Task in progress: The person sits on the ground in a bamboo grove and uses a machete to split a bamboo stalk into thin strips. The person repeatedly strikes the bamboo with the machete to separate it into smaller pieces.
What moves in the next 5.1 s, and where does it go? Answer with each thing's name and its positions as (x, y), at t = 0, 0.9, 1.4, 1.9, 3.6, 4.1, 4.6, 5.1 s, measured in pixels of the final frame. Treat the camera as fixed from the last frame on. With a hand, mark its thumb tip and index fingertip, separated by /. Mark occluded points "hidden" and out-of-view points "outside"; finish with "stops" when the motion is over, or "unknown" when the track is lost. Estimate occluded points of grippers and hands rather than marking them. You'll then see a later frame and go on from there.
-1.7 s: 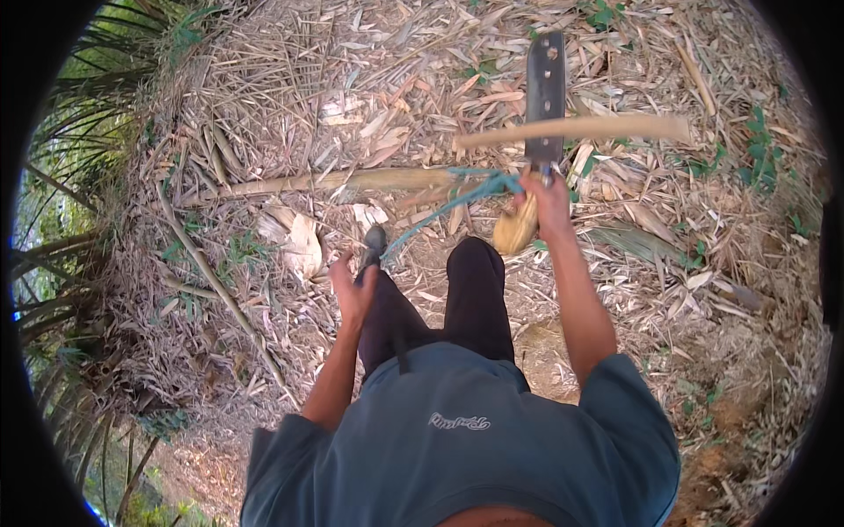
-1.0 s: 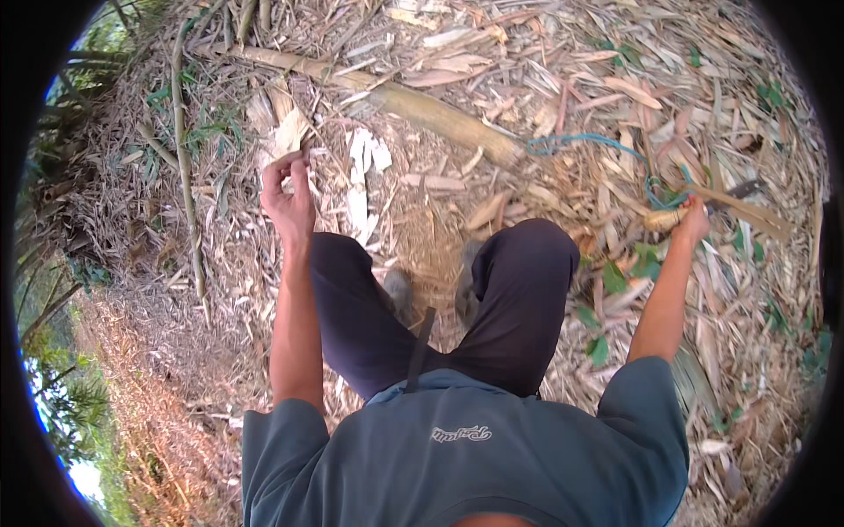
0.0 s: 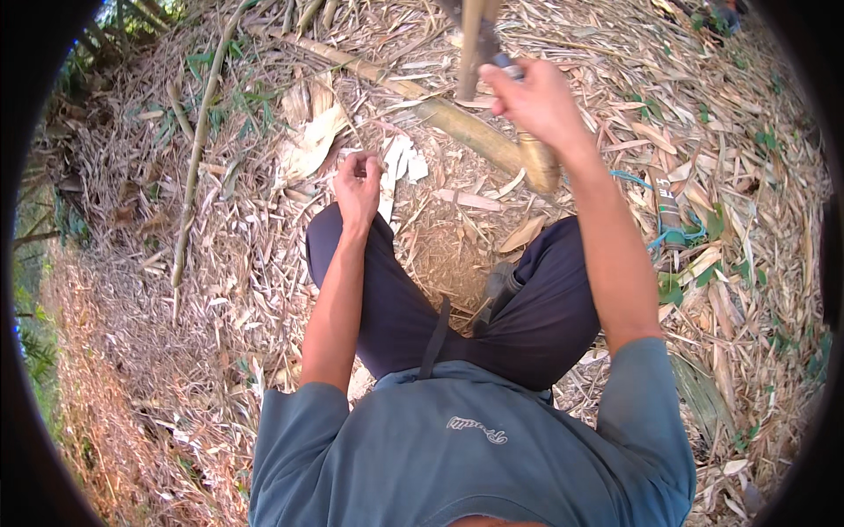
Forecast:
machete with perforated blade and wooden handle: (485, 46) (412, 181) (408, 181) (419, 184) (413, 207) (416, 214) (410, 211) (418, 231)
short flat bamboo strip: (472, 33) (383, 142) (382, 150) (402, 135) (377, 152) (380, 159) (373, 159) (364, 159)
left hand: (373, 157)/(376, 156) (377, 112)/(366, 99) (374, 119)/(371, 123) (390, 124)/(390, 116) (368, 133)/(363, 125) (373, 136)/(367, 143) (363, 137)/(355, 146) (347, 129)/(341, 140)
right hand: (483, 71)/(493, 85) (414, 200)/(426, 201) (409, 203)/(421, 199) (416, 204)/(429, 204) (417, 228)/(427, 226) (415, 232)/(425, 231) (408, 233)/(420, 234) (421, 254)/(429, 260)

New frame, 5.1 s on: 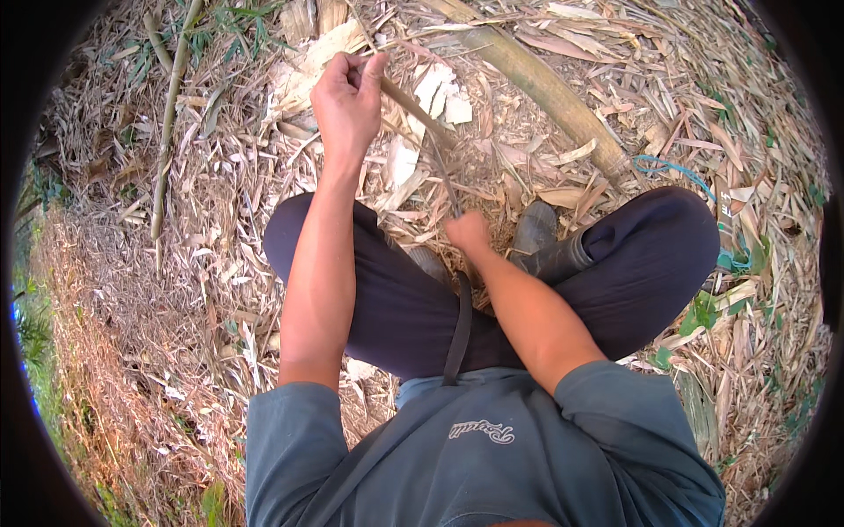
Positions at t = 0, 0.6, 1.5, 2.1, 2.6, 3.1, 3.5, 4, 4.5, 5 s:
machete with perforated blade and wooden handle: (450, 191) (446, 163) (441, 158) (438, 155) (436, 152) (435, 152) (434, 156) (408, 135) (444, 168) (454, 174)
short flat bamboo strip: (406, 103) (415, 97) (379, 81) (403, 88) (397, 85) (403, 86) (394, 87) (396, 92) (386, 81) (284, 122)
left hand: (383, 56)/(371, 71) (406, 67)/(395, 75) (352, 60)/(344, 73) (351, 62)/(348, 83) (347, 57)/(339, 84) (351, 58)/(344, 83) (347, 62)/(341, 86) (374, 67)/(363, 88) (350, 55)/(344, 76) (191, 128)/(201, 143)
right hand: (452, 221)/(460, 228) (442, 191)/(454, 195) (435, 192)/(450, 193) (444, 191)/(448, 190) (444, 188)/(448, 189) (443, 188)/(447, 188) (438, 185)/(446, 187) (420, 172)/(433, 167) (442, 199)/(441, 208) (437, 196)/(448, 208)

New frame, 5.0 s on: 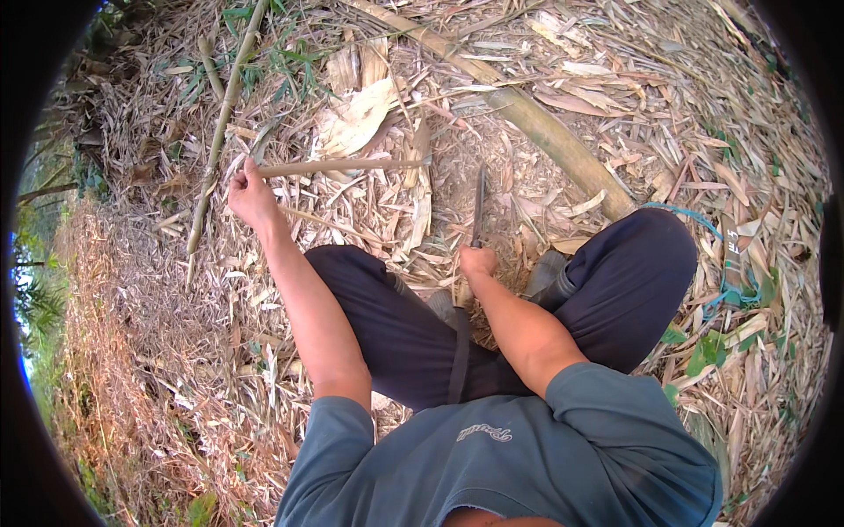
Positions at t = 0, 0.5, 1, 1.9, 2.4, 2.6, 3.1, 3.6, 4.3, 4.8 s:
machete with perforated blade and wooden handle: (477, 224) (500, 73) (558, 111) (578, 117) (542, 115) (537, 124) (528, 116) (429, 130) (394, 296) (396, 353)
short flat bamboo strip: (330, 165) (327, 184) (438, 164) (444, 158) (455, 115) (459, 98) (455, 98) (449, 126) (442, 164) (459, 162)
left hand: (248, 156)/(256, 171) (230, 153)/(238, 150) (383, 119)/(393, 119) (398, 131)/(397, 140) (414, 128)/(414, 139) (421, 119)/(422, 130) (418, 119)/(421, 131) (400, 114)/(416, 133) (413, 126)/(415, 140) (400, 126)/(396, 137)
right hand: (461, 244)/(471, 256) (466, 98)/(465, 105) (535, 123)/(540, 135) (549, 132)/(545, 147) (547, 122)/(553, 143) (555, 122)/(557, 141) (545, 109)/(546, 123) (563, 244)/(517, 221) (565, 375)/(538, 355) (520, 379)/(512, 366)

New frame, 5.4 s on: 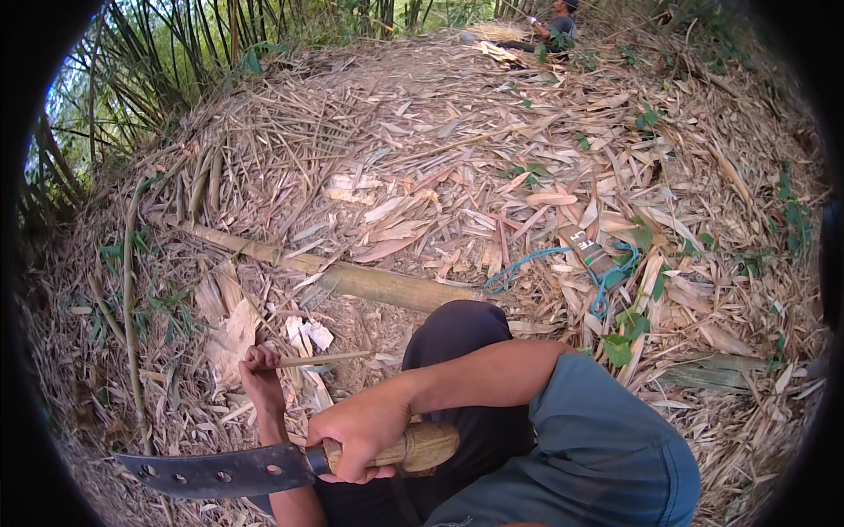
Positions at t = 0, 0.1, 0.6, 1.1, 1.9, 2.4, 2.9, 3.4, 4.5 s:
machete with perforated blade and wooden handle: (270, 469) (269, 464) (267, 463) (269, 461) (271, 462) (272, 458) (264, 411) (300, 285) (289, 326)
short flat bamboo strip: (313, 360) (312, 358) (314, 362) (315, 359) (314, 359) (316, 359) (304, 351) (291, 350) (311, 362)
left hand: (254, 358)/(257, 366) (254, 357)/(257, 365) (255, 359)/(259, 368) (256, 356)/(260, 364) (256, 357)/(259, 364) (256, 356)/(259, 364) (264, 347)/(257, 341) (254, 338)/(255, 332) (293, 347)/(292, 346)
right hand: (352, 483)/(355, 477) (350, 479)/(352, 474) (345, 477)/(348, 470) (349, 477)/(356, 471) (353, 477)/(360, 472) (350, 474)/(354, 469) (336, 450)/(342, 448) (339, 348)/(320, 338) (307, 356)/(320, 342)

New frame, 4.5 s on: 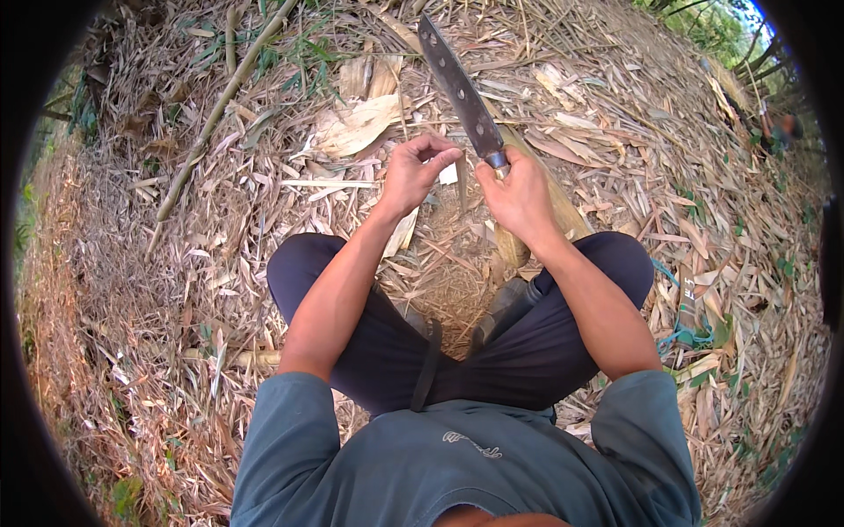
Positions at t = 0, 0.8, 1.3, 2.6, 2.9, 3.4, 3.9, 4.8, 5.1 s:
machete with perforated blade and wooden handle: (483, 132) (483, 137) (483, 139) (486, 139) (485, 137) (545, 98) (679, 76) (566, 195) (549, 193)
short flat bamboo strip: (462, 178) (466, 179) (466, 181) hidden hidden (464, 147) (483, 142) (513, 135) (548, 120)
left hand: (457, 153)/(455, 152) (464, 155)/(461, 154) (468, 158)/(465, 154) (471, 164)/(466, 161) (471, 163)/(465, 158) (456, 137)/(451, 132) (482, 133)/(473, 132) (491, 117)/(485, 122) (531, 90)/(522, 90)
right hand: (480, 167)/(494, 167) (484, 176)/(500, 176) (485, 177)/(501, 176) (490, 171)/(496, 178) (488, 171)/(499, 175) (535, 143)/(539, 154) (667, 98)/(656, 109) (565, 220)/(571, 222) (547, 214)/(553, 218)

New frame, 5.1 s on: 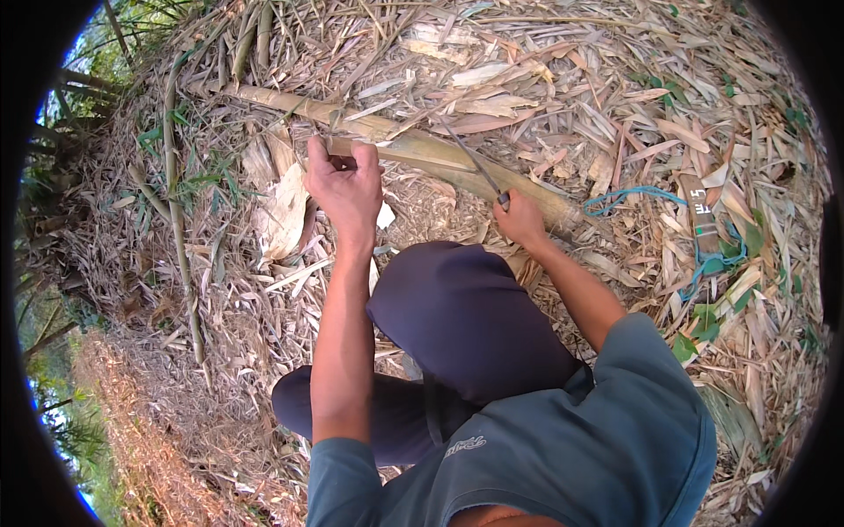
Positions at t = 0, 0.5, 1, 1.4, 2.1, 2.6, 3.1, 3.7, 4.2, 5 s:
machete with perforated blade and wooden handle: (489, 178) (489, 182) (486, 183) (485, 184) (492, 159) (480, 174) (486, 171) (481, 147) (487, 147) (482, 177)
short flat bamboo strip: (402, 157) (438, 134) (434, 140) (438, 130) (429, 139) (420, 148) (435, 150) hidden hidden (428, 156)
left hand: (358, 140)/(348, 149) (399, 106)/(395, 108) (390, 116)/(388, 107) (385, 92)/(390, 91) (369, 98)/(380, 104) (364, 114)/(376, 117) (387, 118)/(393, 113) (394, 118)/(400, 119) (399, 117)/(406, 119) (362, 151)/(366, 154)
right hand: (498, 204)/(508, 201) (494, 208)/(506, 205) (494, 213)/(505, 207) (489, 211)/(501, 203) (492, 201)/(501, 193) (489, 214)/(495, 205) (486, 210)/(497, 200) (497, 192)/(507, 184) (499, 192)/(509, 185) (491, 214)/(500, 208)

